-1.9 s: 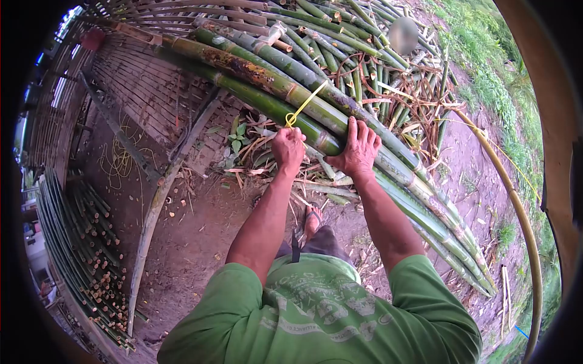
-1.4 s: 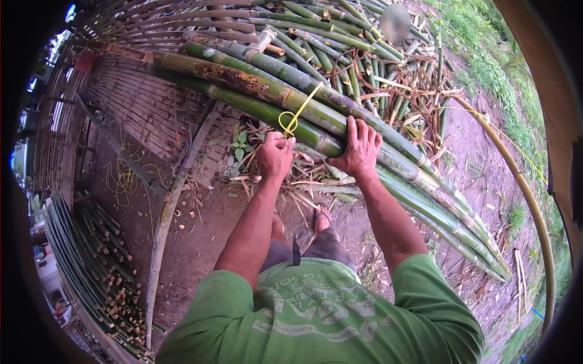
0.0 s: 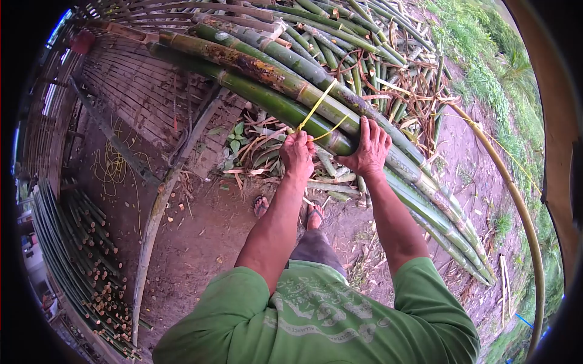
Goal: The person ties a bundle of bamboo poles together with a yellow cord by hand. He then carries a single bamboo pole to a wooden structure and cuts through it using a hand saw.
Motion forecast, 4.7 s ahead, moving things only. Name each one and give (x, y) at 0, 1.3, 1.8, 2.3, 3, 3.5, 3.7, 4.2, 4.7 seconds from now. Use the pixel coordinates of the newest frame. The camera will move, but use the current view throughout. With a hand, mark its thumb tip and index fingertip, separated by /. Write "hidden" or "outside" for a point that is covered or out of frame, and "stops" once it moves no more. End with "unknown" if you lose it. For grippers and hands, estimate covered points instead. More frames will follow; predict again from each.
yellow cord: (310, 115) (307, 115) (307, 114) (307, 113) (317, 105) (312, 114) (309, 113) (291, 125) (309, 119)
left hand: (302, 129)/(304, 132) (310, 136)/(312, 140) (304, 130)/(306, 135) (302, 127)/(294, 125) (313, 132)/(306, 133) (308, 142)/(306, 146) (313, 128)/(318, 144) (300, 155)/(300, 165) (272, 117)/(279, 114)

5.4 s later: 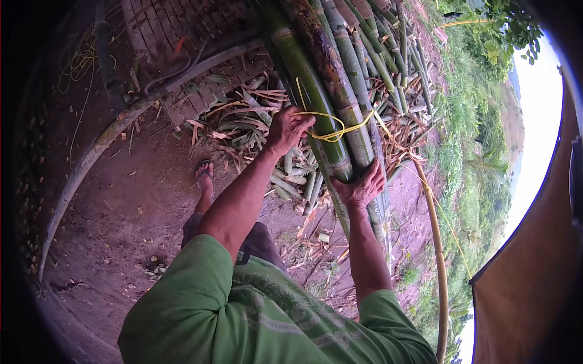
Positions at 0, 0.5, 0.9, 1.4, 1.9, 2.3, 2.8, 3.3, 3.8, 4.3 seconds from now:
left hand: (313, 117)/(311, 113) (310, 118)/(309, 120) (315, 136)/(316, 135) (306, 154)/(306, 137) (290, 154)/(296, 145) (310, 162)/(314, 147) (308, 152)/(306, 151) (295, 161)/(290, 165) (314, 128)/(311, 126) (312, 130)/(308, 130)

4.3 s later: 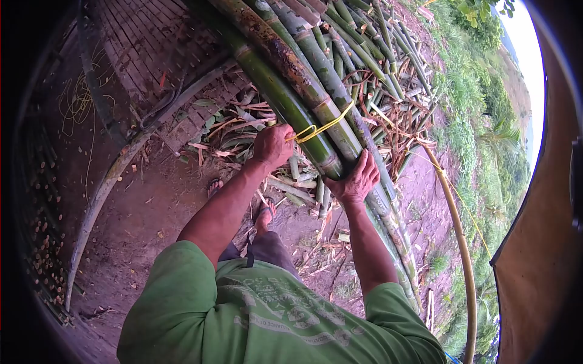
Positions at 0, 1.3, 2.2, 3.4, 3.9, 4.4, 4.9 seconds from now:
yellow cord: (317, 131) (315, 135) (320, 133) (309, 138) (309, 140) (320, 134) (334, 129)
left hand: (292, 134)/(289, 135) (292, 138)/(288, 135) (290, 141)/(291, 141) (283, 193)/(277, 177) (302, 207)/(295, 203) (315, 161)/(305, 135) (327, 140)/(320, 135)

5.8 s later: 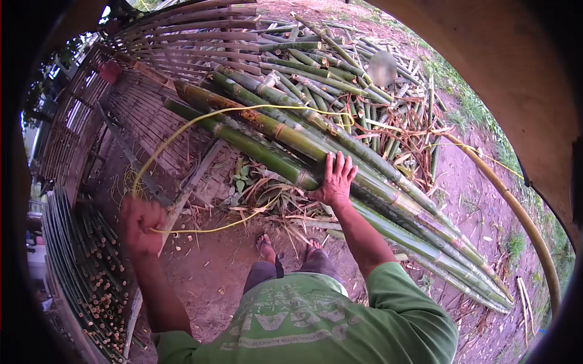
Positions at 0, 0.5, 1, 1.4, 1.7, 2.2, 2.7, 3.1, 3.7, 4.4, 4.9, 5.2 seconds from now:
yellow cord: (187, 126) (133, 186) (215, 232) (153, 278) (118, 215) stops
glossy green bamboo pole: (305, 179) (191, 242) (191, 242) (191, 242) (191, 242) (188, 217) (211, 184) (183, 192) (94, 185) (97, 186) (175, 184) (160, 176)
metal-framed hand saw: (191, 175) (191, 175) (191, 175) (191, 175) (191, 175) (191, 175) (197, 175) (176, 193) (123, 219) (111, 212) (112, 215) (119, 214)
bundle of bamboo poles: (335, 155) (306, 157) (250, 131) stops
left hand: (135, 204)/(138, 215) (128, 286)/(134, 289) (133, 304)/(140, 310) (38, 218)/(33, 216) (87, 230)/(81, 219) (180, 264)/(178, 261) (189, 187)/(184, 178) (155, 208)/(157, 204) (116, 247)/(115, 248) (104, 242)/(102, 245) (103, 231)/(108, 236) (110, 236)/(116, 243)
right hand: (309, 194)/(332, 153) (330, 187)/(340, 149) (251, 246)/(247, 222) (274, 274)/(286, 258) (308, 281)/(320, 273) (279, 233)/(290, 209) (285, 220)/(293, 197) (275, 238)/(285, 221) (170, 193)/(179, 179) (174, 181)/(178, 156) (265, 248)/(279, 227) (254, 238)/(265, 224)

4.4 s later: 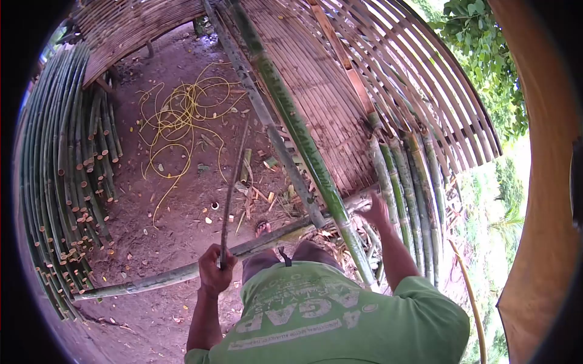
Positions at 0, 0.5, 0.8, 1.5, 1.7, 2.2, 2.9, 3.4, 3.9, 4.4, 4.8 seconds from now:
glossy green bamboo pole: (328, 191) (347, 212) (353, 202) (341, 204) (338, 205) (361, 207) (368, 211) (383, 235) (387, 238) (385, 244) (367, 264)
metal-framed hand saw: (232, 191) (255, 201) (286, 214) (324, 188) (325, 187) (309, 163) (314, 166) (342, 224) (336, 222) (341, 223) (342, 261)
left hand: (234, 255)/(226, 258) (251, 241)/(255, 252) (286, 265)/(289, 276) (311, 240)/(306, 242) (301, 237)/(299, 233) (291, 202)/(290, 195) (299, 198)/(291, 200) (315, 252)/(306, 255) (308, 246)/(299, 248) (315, 246)/(307, 247) (314, 282)/(305, 283)
right hand: (355, 212)/(370, 190) (363, 286)/(373, 272) (366, 278)/(370, 268) (361, 289)/(361, 279) (358, 289)/(363, 278) (359, 275)/(367, 259) (350, 254)/(359, 241) (350, 253)/(357, 241) (352, 253)/(357, 243) (350, 254)/(356, 243) (342, 290)/(349, 276)

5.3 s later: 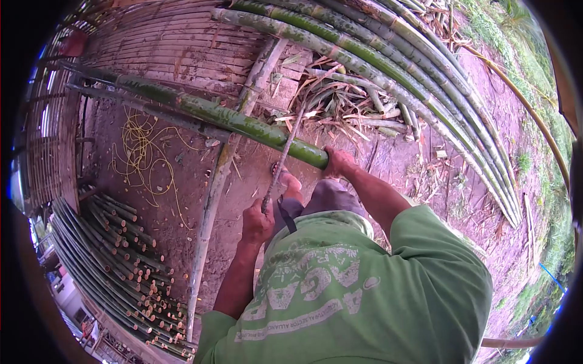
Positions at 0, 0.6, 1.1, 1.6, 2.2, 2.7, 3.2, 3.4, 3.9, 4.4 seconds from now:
metal-framed hand saw: (287, 150) (309, 162) (312, 152) (307, 157) (314, 144) (309, 179) (310, 167) (311, 167) (316, 145) (313, 163)
left hand: (269, 201)/(266, 206) (300, 211)/(294, 213) (303, 193)/(298, 197) (296, 212)/(291, 216) (308, 182)/(302, 185) (305, 230)/(298, 233) (304, 213)/(298, 216) (304, 210)/(298, 214) (310, 179)/(302, 179) (308, 205)/(302, 207)
right hand: (327, 175)/(326, 157) (327, 170)/(326, 144) (316, 160)/(318, 145) (317, 165)/(317, 150) (318, 159)/(320, 144) (314, 156)/(318, 143) (315, 157)/(319, 144) (317, 153)/(321, 140) (314, 156)/(320, 144) (314, 159)/(320, 146)

